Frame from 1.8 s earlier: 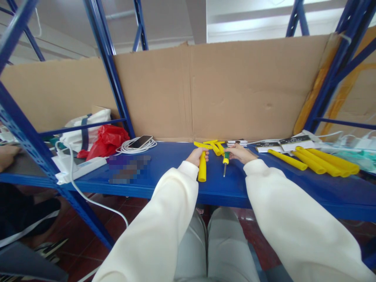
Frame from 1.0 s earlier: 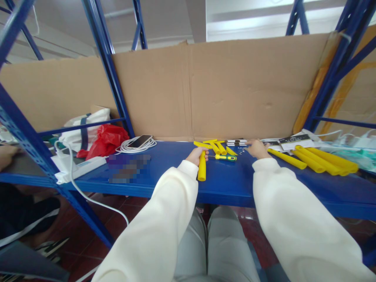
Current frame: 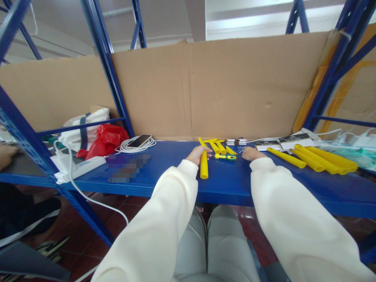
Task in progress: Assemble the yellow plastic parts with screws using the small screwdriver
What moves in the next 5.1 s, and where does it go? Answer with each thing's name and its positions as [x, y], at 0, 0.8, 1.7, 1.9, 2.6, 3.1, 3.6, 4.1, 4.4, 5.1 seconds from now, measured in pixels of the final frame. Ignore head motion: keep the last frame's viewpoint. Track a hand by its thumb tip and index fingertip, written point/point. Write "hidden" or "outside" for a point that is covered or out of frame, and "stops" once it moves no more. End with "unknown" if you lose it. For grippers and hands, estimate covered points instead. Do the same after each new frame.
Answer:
yellow T-shaped plastic scraper handle: [204, 162] [206, 163] [207, 162] [208, 161] [216, 147] [207, 160] stops
thin metal blade strip: hidden [231, 147] [216, 140] hidden hidden hidden hidden hidden hidden hidden
left hand: [209, 149]/[210, 145] [213, 156]/[214, 144] [218, 157]/[218, 143] [219, 152]/[217, 140] [212, 156]/[220, 143] [214, 152]/[212, 139] [217, 151]/[217, 138] [218, 153]/[218, 140] stops
right hand: [240, 154]/[240, 154] [231, 148]/[229, 150] [222, 149]/[223, 149] [222, 144]/[224, 144] [220, 142]/[225, 146] [245, 149]/[239, 147] [247, 154]/[242, 150] [242, 152]/[239, 153] [242, 153]/[239, 153] [217, 136]/[219, 140]

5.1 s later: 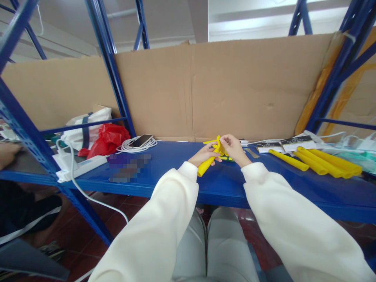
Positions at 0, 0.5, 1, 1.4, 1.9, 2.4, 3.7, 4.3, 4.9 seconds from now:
small green and yellow screwdriver: [226, 158] [226, 158] [226, 158] [226, 158] [226, 158] [226, 158] [224, 157] [226, 143] [231, 134]
left hand: [220, 155]/[221, 142] [220, 155]/[222, 143] [221, 155]/[221, 144] [221, 155]/[221, 146] [222, 157]/[222, 146] [221, 157]/[221, 144] [209, 149]/[204, 141] stops
right hand: [218, 137]/[220, 141] [217, 139]/[221, 143] [218, 140]/[222, 144] [218, 143]/[221, 146] [221, 144]/[222, 145] [217, 142]/[221, 143] [231, 160]/[230, 157] [223, 141]/[229, 140] [234, 132]/[239, 130]

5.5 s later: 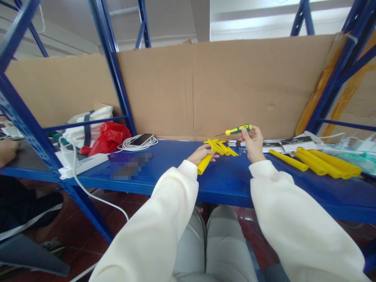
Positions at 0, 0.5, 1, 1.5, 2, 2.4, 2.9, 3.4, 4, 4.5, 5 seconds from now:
small green and yellow screwdriver: [235, 131] [235, 132] [234, 134] [234, 134] [233, 135] stops
right hand: [242, 128]/[245, 127] [243, 127]/[245, 129] [241, 128]/[244, 130] [240, 128]/[244, 130] [237, 129]/[242, 130] [233, 134]/[236, 131] [235, 130]/[240, 129] [240, 127]/[239, 131] [239, 127]/[243, 132] stops

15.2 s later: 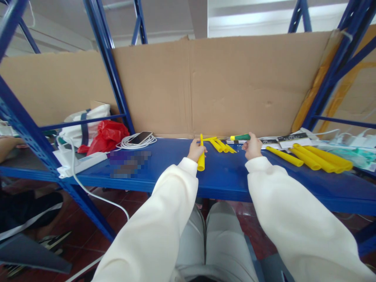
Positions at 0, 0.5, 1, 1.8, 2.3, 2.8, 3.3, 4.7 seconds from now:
yellow T-shaped plastic scraper handle: [201, 157] [201, 158] [201, 158] [202, 158] [202, 157] [202, 157] [202, 156] [202, 150]
small green and yellow screwdriver: [239, 138] [227, 145] [226, 151] stops
right hand: [248, 130]/[251, 137] [234, 137]/[238, 140] [233, 144]/[233, 152] [227, 150]/[227, 152] [230, 151]/[229, 151] [231, 151]/[229, 151] [232, 151]/[229, 151] [246, 147]/[245, 149]

